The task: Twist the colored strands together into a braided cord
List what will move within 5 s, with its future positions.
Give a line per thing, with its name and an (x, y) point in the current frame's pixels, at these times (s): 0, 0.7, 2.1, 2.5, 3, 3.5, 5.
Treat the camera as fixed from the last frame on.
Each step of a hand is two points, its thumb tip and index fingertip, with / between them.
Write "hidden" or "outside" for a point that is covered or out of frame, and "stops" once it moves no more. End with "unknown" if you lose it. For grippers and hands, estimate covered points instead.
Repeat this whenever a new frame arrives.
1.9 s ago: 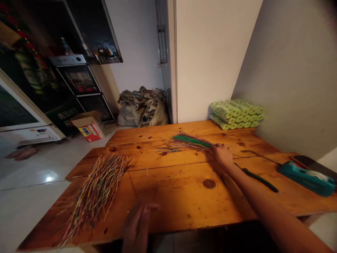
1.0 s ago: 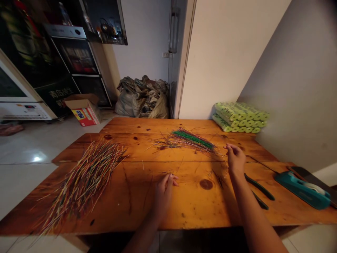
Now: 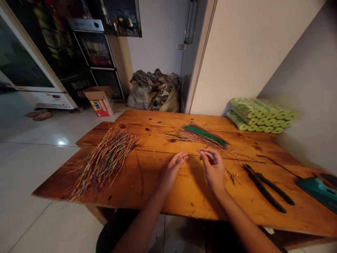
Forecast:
thin purple and red strands: (196, 153) (181, 155) (190, 176) (193, 184) (189, 179) (194, 185) (188, 175)
left hand: (182, 158)/(185, 151) (175, 151)/(178, 149) (193, 181)/(198, 184) (195, 185)/(199, 189) (190, 175)/(193, 176) (196, 184)/(200, 186) (188, 173)/(191, 176)
right hand: (203, 153)/(204, 151) (188, 159)/(184, 154) (191, 156)/(188, 160) (212, 149)/(214, 154) (208, 148)/(208, 154) unknown

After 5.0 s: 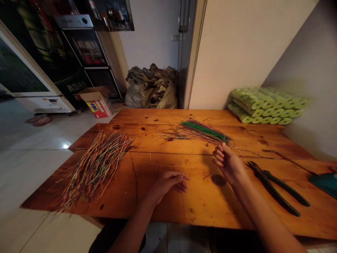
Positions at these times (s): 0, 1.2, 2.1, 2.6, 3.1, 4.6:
thin purple and red strands: (185, 179) (180, 170) (198, 160) (194, 162) (187, 168) (202, 158)
left hand: (185, 176)/(190, 179) (180, 168)/(187, 173) (179, 167)/(181, 179) (192, 177)/(198, 189) (186, 172)/(194, 180) (185, 173)/(193, 176)
right hand: (220, 142)/(223, 152) (217, 144)/(218, 152) (197, 153)/(199, 160) (191, 157)/(187, 156) (190, 159)/(186, 160) (208, 150)/(203, 149)

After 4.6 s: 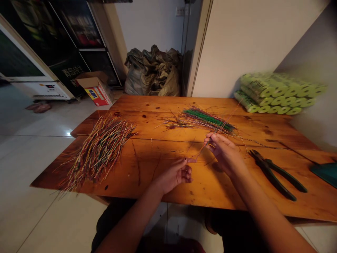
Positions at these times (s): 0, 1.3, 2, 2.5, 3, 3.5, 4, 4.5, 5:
thin purple and red strands: (205, 145) (205, 142) (203, 151) (187, 164) (184, 161) (182, 158) (178, 154) (171, 148) (178, 157)
left hand: (187, 159)/(195, 162) (189, 163)/(187, 175) (178, 153)/(186, 159) (186, 161)/(187, 164) (179, 152)/(181, 153) (178, 151)/(179, 151) (174, 149)/(175, 149) (167, 145)/(167, 142) (176, 149)/(178, 145)
right hand: (212, 136)/(207, 136) (211, 136)/(207, 135) (203, 144)/(199, 145) (189, 167)/(184, 173) (233, 162)/(225, 159) (227, 167)/(221, 166) (197, 192)/(193, 186) (186, 209)/(181, 208) (209, 157)/(207, 156)

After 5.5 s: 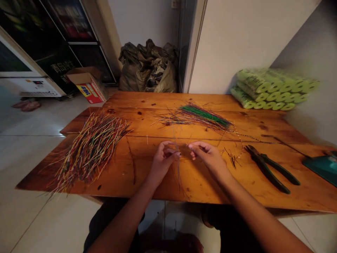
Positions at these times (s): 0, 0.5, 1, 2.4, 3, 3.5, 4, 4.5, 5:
thin purple and red strands: (178, 155) (177, 155) (175, 153) (180, 155) (181, 157) (183, 161) (178, 152) stops
left hand: (180, 152)/(174, 145) (179, 152)/(171, 149) (177, 150)/(169, 147) (183, 156)/(171, 153) (182, 156)/(176, 152) (182, 160)/(180, 158) (178, 152)/(178, 152) (178, 154)/(178, 155) (176, 151)/(179, 158)
right hand: (190, 145)/(188, 147) (189, 146)/(188, 146) (193, 141)/(191, 142) (183, 154)/(180, 156) (182, 153)/(180, 155) (182, 159)/(181, 163) (180, 153)/(178, 158) (182, 156)/(178, 159) (184, 152)/(181, 155)

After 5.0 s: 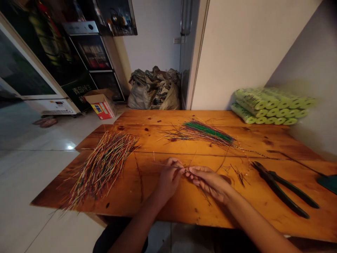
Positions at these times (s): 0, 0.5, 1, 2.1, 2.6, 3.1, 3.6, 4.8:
thin purple and red strands: (185, 169) (184, 168) (183, 167) (182, 171) (183, 168) (182, 167) (181, 170) (124, 137)
left hand: (183, 167)/(185, 174) (183, 169)/(186, 175) (182, 166)/(183, 172) (185, 171)/(188, 176) (182, 169)/(182, 168) (181, 169)/(182, 169) (182, 171)/(181, 171) (124, 149)/(125, 147)
right hand: (190, 169)/(187, 171) (189, 171)/(188, 174) (190, 171)/(188, 169) (190, 174)/(190, 175) (192, 169)/(188, 169) (190, 171)/(187, 168) (191, 176)/(186, 174) (199, 155)/(192, 160)

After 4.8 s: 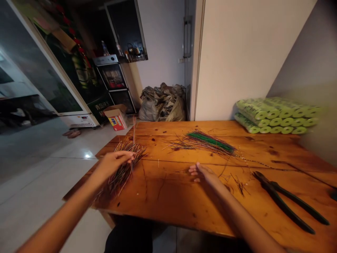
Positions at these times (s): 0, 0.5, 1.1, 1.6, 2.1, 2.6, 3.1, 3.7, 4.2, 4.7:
left hand: (133, 155)/(134, 154) (122, 156)/(115, 161) (185, 178)/(183, 185) (184, 177)/(180, 184) (185, 177)/(181, 184) (185, 176)/(181, 184) (184, 176)/(182, 183) (184, 176)/(182, 183) (185, 176)/(183, 183) (184, 173)/(190, 177)
right hand: (196, 162)/(191, 168) (229, 154)/(224, 154) (228, 154)/(228, 151) (232, 156)/(233, 155) (231, 155)/(233, 156) (232, 153)/(234, 154) (234, 147)/(234, 150) (243, 143)/(242, 145) (262, 131)/(258, 130) unknown

